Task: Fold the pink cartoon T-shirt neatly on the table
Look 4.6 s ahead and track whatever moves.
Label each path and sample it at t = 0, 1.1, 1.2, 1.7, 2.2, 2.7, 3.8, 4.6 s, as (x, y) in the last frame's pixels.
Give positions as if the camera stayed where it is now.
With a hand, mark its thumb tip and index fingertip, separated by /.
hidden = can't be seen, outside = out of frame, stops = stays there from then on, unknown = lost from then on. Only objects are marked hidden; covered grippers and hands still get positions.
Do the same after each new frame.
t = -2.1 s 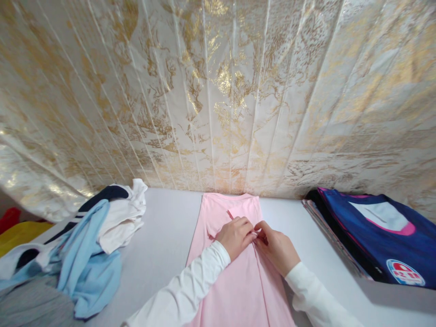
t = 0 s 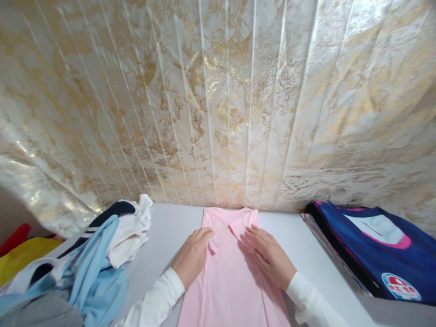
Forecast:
left hand: (203, 249)/(218, 238) (201, 265)/(213, 255) (202, 265)/(213, 256) (202, 269)/(211, 270) (199, 268)/(209, 261) (196, 267)/(207, 259) (195, 267)/(213, 251) (223, 275)/(221, 244)
right hand: (253, 248)/(243, 236) (218, 247)/(214, 251) (218, 248)/(212, 251) (212, 253)/(204, 252) (214, 250)/(210, 251) (211, 249)/(210, 251) (223, 252)/(210, 258) (246, 234)/(232, 225)

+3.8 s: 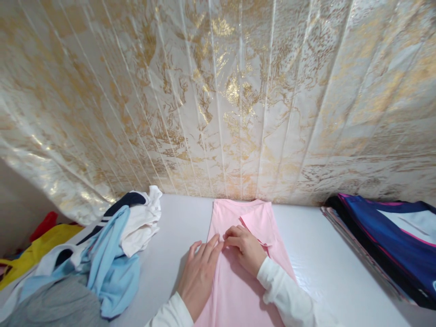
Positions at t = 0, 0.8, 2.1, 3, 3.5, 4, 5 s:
pink T-shirt: (242, 269) (243, 263) (244, 260) (247, 262) stops
left hand: (206, 260)/(224, 243) (235, 268)/(232, 236) (288, 282)/(278, 258) unknown
right hand: (234, 245)/(221, 250) (260, 228)/(244, 218) (293, 237)/(273, 227) (287, 219)/(273, 218) (281, 212)/(275, 217) (281, 222)/(273, 224) (272, 231)/(266, 218)

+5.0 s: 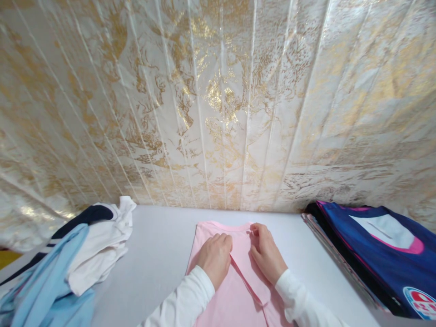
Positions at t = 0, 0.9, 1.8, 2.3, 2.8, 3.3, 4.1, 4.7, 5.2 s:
pink T-shirt: (232, 280) (231, 278) (231, 276) (231, 276) (231, 275) (230, 273) (231, 295) (232, 295) (230, 284)
left hand: (222, 253)/(231, 253) (267, 304)/(270, 270) (265, 307)/(263, 263) (269, 307)/(263, 261) (239, 262)/(239, 235) (198, 224)/(205, 220) (209, 283)/(214, 260) outside/(268, 295) outside/(274, 310)
right hand: (257, 244)/(250, 230) (270, 231)/(262, 224) (265, 223)/(260, 228) (258, 226)/(249, 222) (242, 231)/(237, 219) (218, 272)/(207, 245) (255, 279)/(244, 251) (266, 305)/(256, 265) (256, 255)/(252, 235)

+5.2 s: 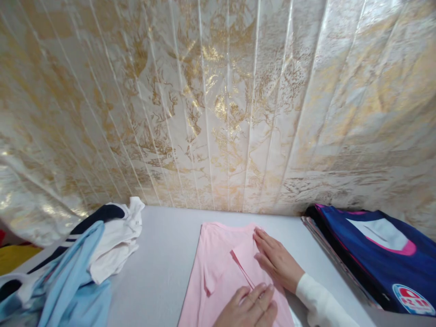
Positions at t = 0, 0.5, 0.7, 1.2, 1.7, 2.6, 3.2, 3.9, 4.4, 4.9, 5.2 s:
left hand: (272, 323)/(273, 304) (260, 296)/(264, 268) (230, 251)/(242, 244) (232, 249)/(241, 253) (229, 251)/(235, 252) (253, 231)/(249, 229) (256, 231)/(251, 227) (248, 242)/(242, 242) (243, 243)/(238, 242) (249, 254)/(259, 249) (231, 242)/(244, 237)
right hand: (257, 254)/(254, 235) (261, 250)/(258, 230) (257, 253)/(256, 234) (242, 274)/(253, 244) (240, 273)/(251, 245) (239, 273)/(252, 244) (240, 272)/(253, 243) (239, 272)/(252, 244) (239, 273)/(252, 245) (239, 272)/(249, 244) (239, 273)/(252, 244)

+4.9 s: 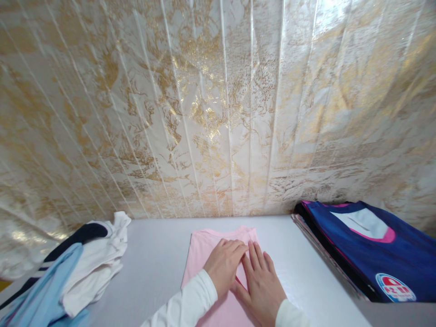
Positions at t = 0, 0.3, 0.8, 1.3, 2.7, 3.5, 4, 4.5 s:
left hand: (239, 261)/(250, 255) (222, 250)/(235, 243) (225, 258)/(227, 257) (221, 254)/(230, 251) (240, 242)/(235, 239) (247, 253)/(258, 248) (243, 254)/(248, 239) (229, 250)/(240, 235)

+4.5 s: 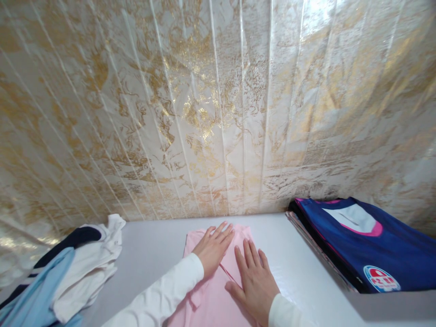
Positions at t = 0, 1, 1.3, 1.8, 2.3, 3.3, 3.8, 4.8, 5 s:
pink T-shirt: (220, 282) (220, 280) (219, 282) (219, 283) (218, 285) (219, 282) (222, 274) stops
left hand: (225, 249)/(235, 234) (237, 232)/(242, 235) (234, 235)/(242, 234) (234, 241)/(242, 235) (196, 273)/(203, 253) (206, 271)/(201, 246) (233, 268)/(241, 253) (266, 288)/(258, 255) (264, 285)/(259, 253)
right hand: (225, 283)/(235, 248) (226, 283)/(235, 248) (228, 292)/(217, 259) (223, 310)/(216, 263) (227, 273)/(221, 249) (221, 297)/(216, 260) (257, 228)/(251, 225) (254, 225)/(247, 230) (250, 227)/(247, 233)

